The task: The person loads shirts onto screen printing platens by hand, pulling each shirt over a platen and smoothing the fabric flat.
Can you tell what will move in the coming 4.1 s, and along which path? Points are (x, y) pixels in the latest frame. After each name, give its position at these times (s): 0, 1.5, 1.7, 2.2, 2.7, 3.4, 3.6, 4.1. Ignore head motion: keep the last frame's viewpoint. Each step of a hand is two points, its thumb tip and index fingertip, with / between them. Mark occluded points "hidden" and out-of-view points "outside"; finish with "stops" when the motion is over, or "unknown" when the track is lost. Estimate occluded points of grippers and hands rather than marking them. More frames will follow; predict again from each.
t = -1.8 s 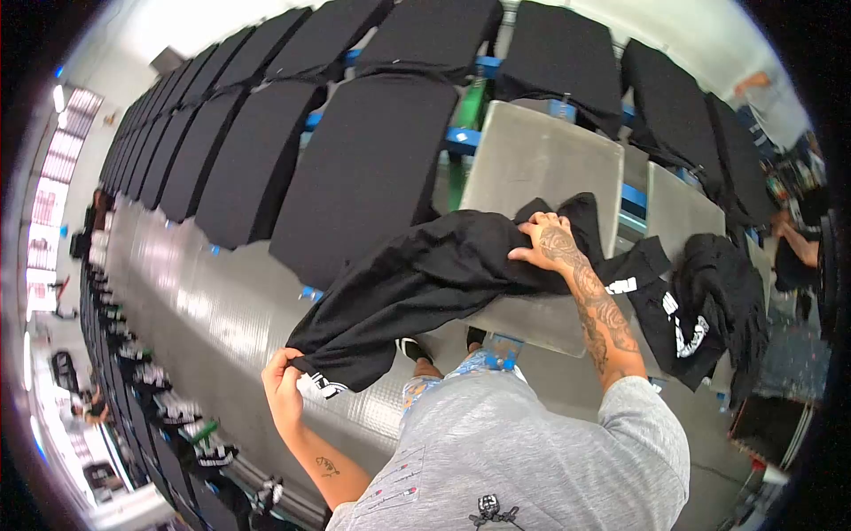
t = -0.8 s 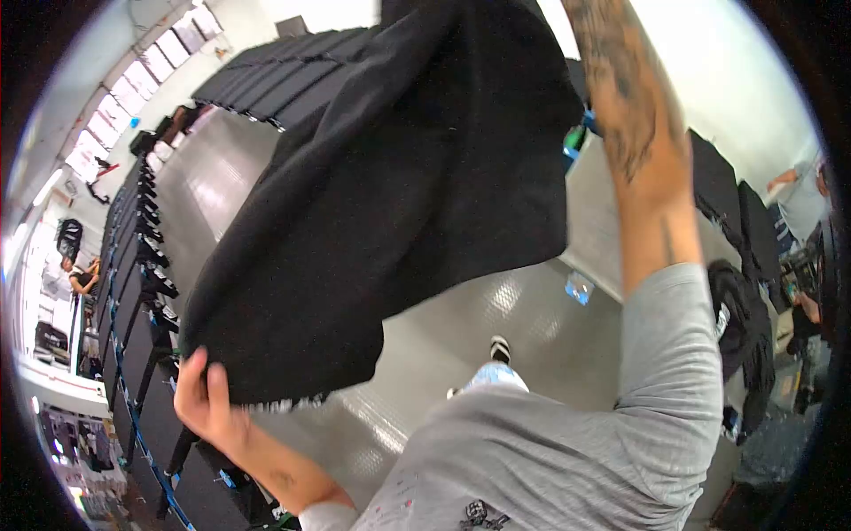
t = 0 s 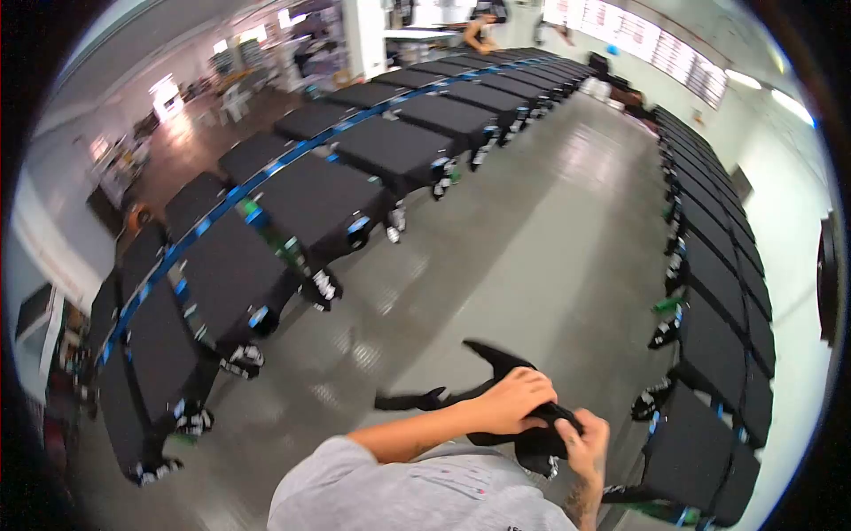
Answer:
black long-sleeve shirt with white print: (512, 405) (575, 488) (591, 511) outside outside outside outside outside
left hand: (538, 425)/(556, 399) (645, 477)/(647, 455) (685, 512)/(684, 490) outside outside/(668, 530) (641, 501)/(644, 500) (675, 510)/(677, 508) (708, 524)/(709, 521)
right hand: (556, 424)/(569, 432) outside outside unknown

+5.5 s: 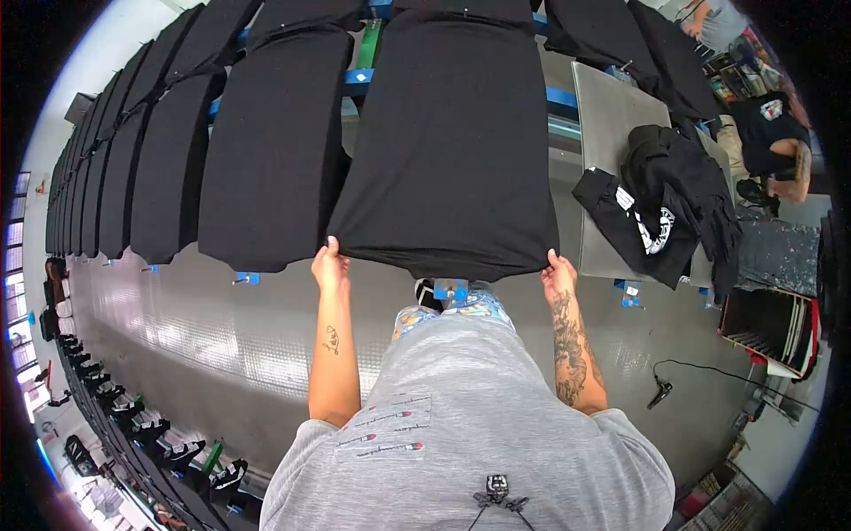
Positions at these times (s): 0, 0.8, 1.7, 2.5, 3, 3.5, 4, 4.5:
black long-sleeve shirt with white print: (452, 146) (460, 144) (460, 109) (464, 141) (462, 146) (451, 146) (462, 148) (472, 152)
left hand: (332, 237)/(340, 244) (350, 244)/(350, 253) (385, 26)/(379, 30) (355, 240)/(379, 243) (324, 225)/(335, 224) (322, 229)/(324, 232) (342, 236)/(344, 238) (362, 244)/(358, 244)
right hand: (549, 250)/(551, 257) (551, 252)/(552, 266) (533, 37)/(538, 42) (553, 237)/(529, 234) (579, 247)/(570, 241) (578, 244)/(566, 241) (549, 256)/(547, 258) (540, 259)/(543, 262)

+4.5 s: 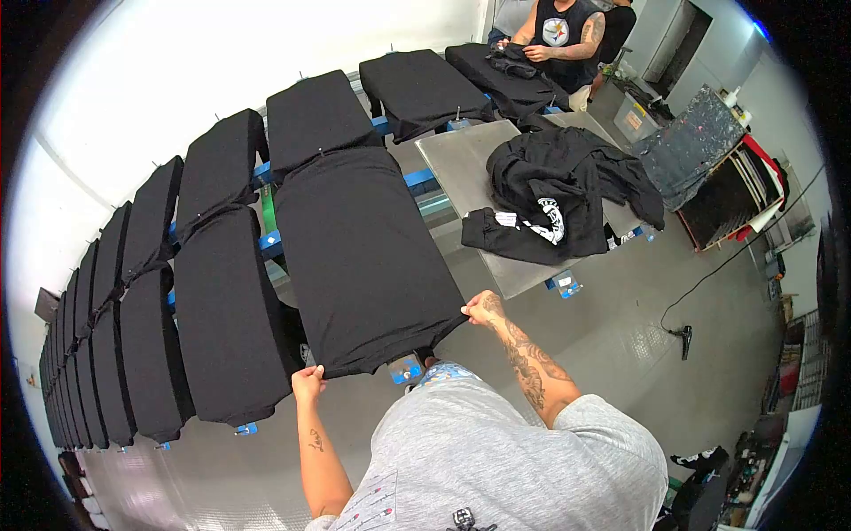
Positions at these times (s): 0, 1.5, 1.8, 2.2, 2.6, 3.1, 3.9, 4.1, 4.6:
left hand: (321, 367)/(320, 369) (324, 381)/(323, 383) (320, 378)/(325, 379) (318, 373)/(326, 373) (314, 366)/(329, 359) (299, 360)/(309, 354) (296, 364)/(306, 362) (294, 368)/(302, 367) (296, 373)/(300, 377)
right hand: (463, 308)/(468, 309) (472, 322)/(474, 322) (469, 315)/(470, 321) (470, 309)/(470, 318) (471, 300)/(458, 307) (470, 291)/(462, 290) (483, 288)/(477, 294) (485, 286)/(480, 292) (489, 290)/(487, 295)

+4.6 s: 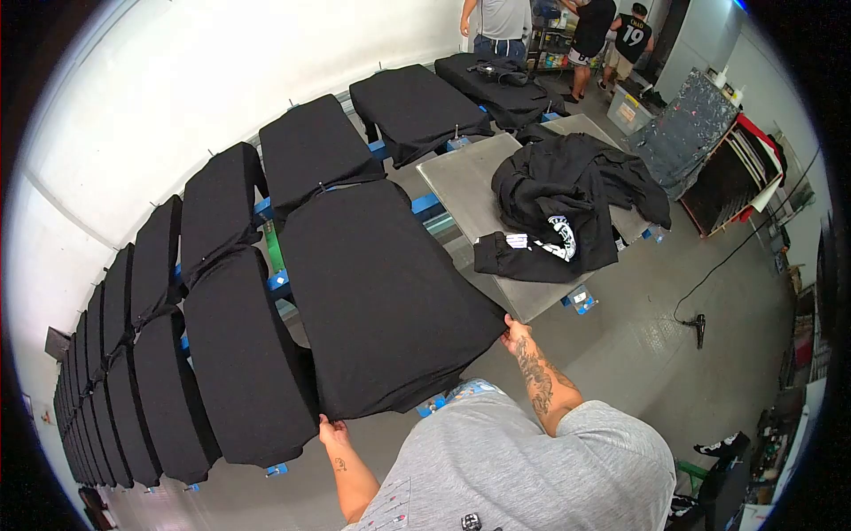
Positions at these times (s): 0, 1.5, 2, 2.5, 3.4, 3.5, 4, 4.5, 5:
black long-sleeve shirt with white print: (380, 299) (376, 298) (372, 293) (372, 285) (368, 266) (367, 265) (368, 275) (368, 280) (363, 272)
left hand: (320, 412)/(325, 415) (328, 416)/(332, 417) (325, 361)/(338, 364) (321, 351)/(334, 353) (290, 277)/(311, 277) (298, 282)/(316, 284) (305, 319)/(310, 315) (307, 308)/(313, 311) (288, 291)/(297, 299)
right hand: (506, 314)/(504, 319) (506, 321)/(506, 323) (447, 301)/(458, 303) (446, 287)/(450, 303) (405, 213)/(406, 230) (411, 216)/(409, 232) (431, 243)/(425, 241) (430, 246)/(425, 247) (420, 214)/(419, 225)

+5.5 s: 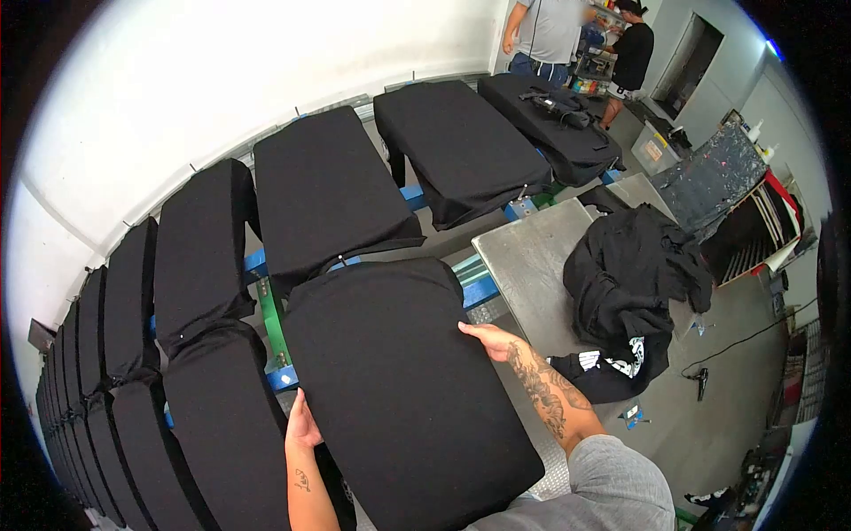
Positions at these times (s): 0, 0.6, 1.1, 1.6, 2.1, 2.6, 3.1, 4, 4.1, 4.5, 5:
black long-sleeve shirt with white print: (403, 388) (396, 384) (393, 385) (394, 382) (414, 434) (427, 467) (429, 471) (435, 451) (436, 449) (434, 448) (429, 470)
left hand: (298, 388)/(323, 382) (279, 306)/(286, 309) (277, 306)/(278, 313) (346, 326)/(318, 298) (452, 507)/(432, 483) outside outside/(456, 529) outside outside outside outside
right hand: (462, 321)/(453, 333) (430, 247)/(432, 253) (425, 238)/(428, 243) (373, 317)/(369, 275) (458, 513)/(444, 479) outside/(485, 527) (476, 510)/(475, 506) (545, 472)/(541, 478) (545, 471)/(544, 475) (544, 474)/(548, 472) (487, 524)/(488, 520)

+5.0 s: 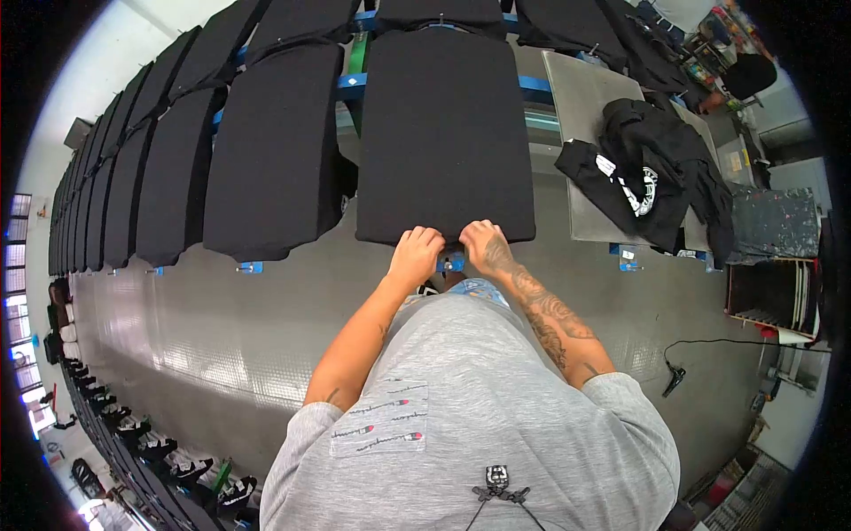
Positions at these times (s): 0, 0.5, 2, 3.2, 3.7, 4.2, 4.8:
black long-sleeve shirt with white print: (636, 173) (636, 173) (636, 173) (630, 185) (596, 224) (573, 333) (605, 358)
left hand: (440, 251)/(442, 243) (421, 235)/(422, 226) (447, 111)/(430, 87) (632, 228)/(610, 204) (625, 315)/(612, 294) (609, 418)/(584, 429) (640, 468)/(654, 471)
right hand: (464, 239)/(466, 240) (449, 229)/(452, 215) (451, 104)/(455, 79) (643, 282)/(638, 274) (678, 191)/(677, 196) (685, 369)/(678, 359) (702, 451)/(707, 444)

